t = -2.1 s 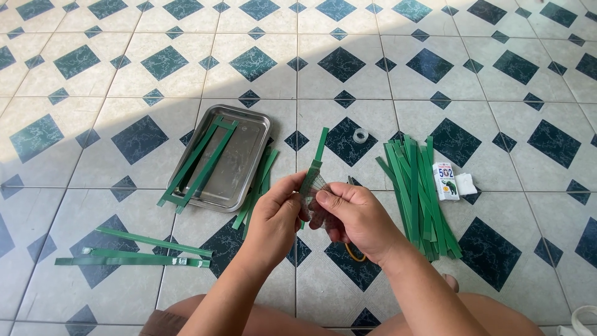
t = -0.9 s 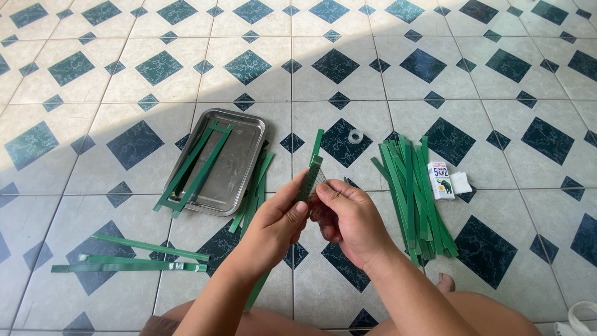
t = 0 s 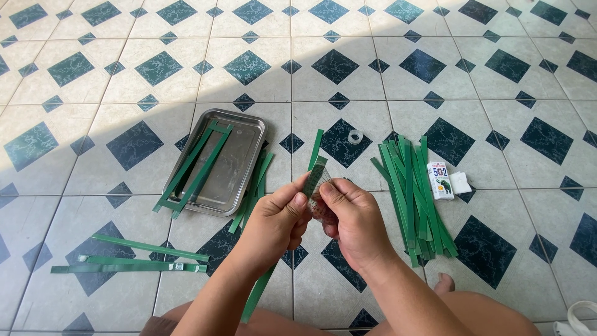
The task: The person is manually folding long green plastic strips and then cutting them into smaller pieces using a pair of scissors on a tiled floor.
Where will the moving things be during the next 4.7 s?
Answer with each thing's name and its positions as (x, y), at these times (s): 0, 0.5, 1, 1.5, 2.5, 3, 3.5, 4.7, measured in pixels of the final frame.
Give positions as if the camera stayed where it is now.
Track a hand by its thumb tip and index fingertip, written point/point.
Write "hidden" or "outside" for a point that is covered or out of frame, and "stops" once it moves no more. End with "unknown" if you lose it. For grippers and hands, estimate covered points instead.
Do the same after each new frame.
right hand: (324, 185)/(315, 195) (327, 185)/(317, 194) (327, 185)/(318, 196) (328, 185)/(319, 196) (322, 188)/(310, 205) (318, 188)/(308, 211) (322, 187)/(309, 206) (323, 185)/(310, 203)

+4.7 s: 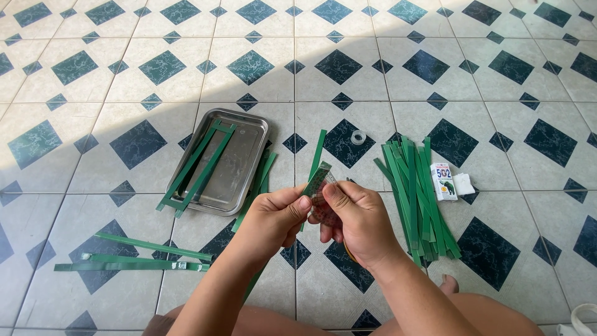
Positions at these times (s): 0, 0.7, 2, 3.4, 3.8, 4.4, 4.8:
long green plastic strip: (313, 185) (316, 184) (303, 186) (311, 187) (299, 180) (285, 181) (285, 181)
clear plastic protractor: (324, 190) (326, 190) (328, 181) hidden (373, 230) (374, 230) (376, 225)
left hand: (309, 199)/(319, 182) (317, 194)/(323, 181) (318, 196)/(320, 199) (298, 195)/(308, 190) (287, 189)/(295, 187) (286, 193)/(290, 190) (285, 194)/(290, 190)
right hand: (328, 186)/(315, 204) (331, 186)/(315, 204) (336, 182)/(321, 200) (344, 174)/(340, 173) (356, 176)/(350, 182) (357, 188)/(348, 185) (357, 170)/(355, 174)

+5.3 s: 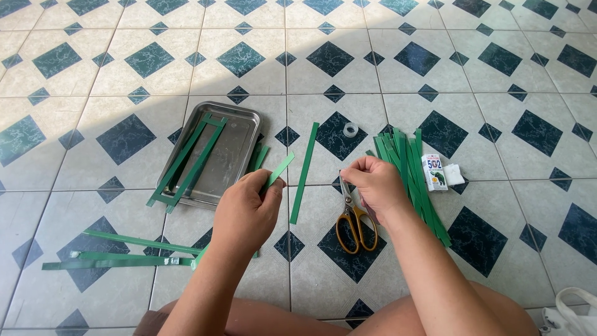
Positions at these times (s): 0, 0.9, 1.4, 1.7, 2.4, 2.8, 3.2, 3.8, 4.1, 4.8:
long green plastic strip: (276, 174) (278, 174) (281, 178) (296, 189) (297, 186) (304, 195) (317, 201) (312, 202) (312, 200) (309, 197)
clear plastic protractor: (368, 215) (480, 205) (407, 211) (394, 223) (364, 250) (364, 212) (364, 231) (369, 228) (368, 223) (371, 204)
left hand: (276, 187)/(281, 182) (282, 182)/(275, 202) (285, 191)/(289, 189) (298, 199)/(299, 198) (300, 197)/(301, 197) (316, 205)/(312, 203) (323, 208)/(318, 211) (315, 210)/(314, 212) (313, 209)/(313, 209) (307, 209)/(310, 203)
right hand: (345, 173)/(352, 173) (481, 182)/(474, 179) (376, 164)/(372, 171) (322, 253)/(332, 249) (326, 208)/(326, 216) (356, 161)/(352, 168) (334, 179)/(333, 188) (347, 186)/(349, 190) (345, 187)/(356, 186) (362, 216)/(380, 198)

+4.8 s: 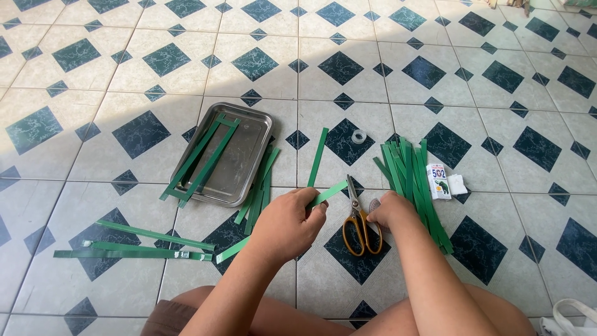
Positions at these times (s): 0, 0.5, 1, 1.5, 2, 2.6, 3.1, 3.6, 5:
long green plastic strip: (323, 197) (322, 197) (319, 191) (330, 198) (330, 187) (325, 185) (326, 189) (326, 187) (322, 192)
clear plastic protractor: (376, 209) (375, 210) (366, 200) hidden hidden hidden hidden hidden hidden
left hand: (322, 207)/(323, 203) (323, 207)/(323, 200) (316, 199)/(320, 200) (332, 203)/(336, 223) (325, 194)/(329, 191) (317, 189)/(309, 172) (317, 189)/(316, 185) (316, 182)/(316, 195) (315, 183)/(314, 193)
right hand: (368, 221)/(384, 203) (364, 225)/(389, 201) (347, 219)/(365, 201) (330, 194)/(324, 193) (339, 176)/(329, 177) (330, 181)/(325, 182) (328, 188)/(324, 186) (330, 187)/(331, 191) (324, 192)/(320, 193)

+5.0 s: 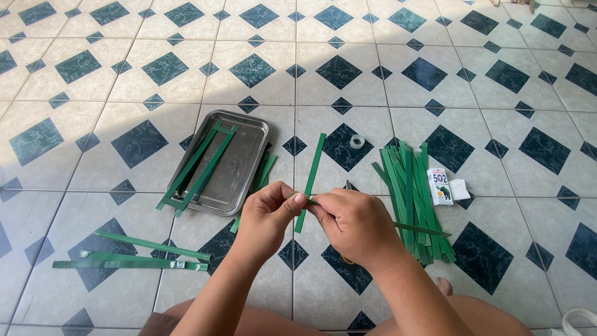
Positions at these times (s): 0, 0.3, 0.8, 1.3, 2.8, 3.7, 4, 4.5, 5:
long green plastic strip: (312, 203) (303, 214) (311, 199) (307, 203) (309, 197) (308, 195) (310, 195) (312, 198) (311, 201)
left hand: (305, 193)/(305, 203) (299, 195)/(297, 206) (310, 192)/(310, 200) (300, 188)/(302, 205) (302, 194)/(307, 192) (294, 189)/(296, 185) (288, 184)/(293, 181) (310, 191)/(312, 191) (307, 193)/(310, 192)
right hand: (314, 203)/(310, 204) (305, 214)/(303, 217) (313, 203)/(311, 213) (309, 206)/(312, 216) (313, 201)/(309, 202) (315, 199)/(312, 194) (314, 198)/(311, 195) (312, 202)/(316, 211) (311, 202)/(314, 217)

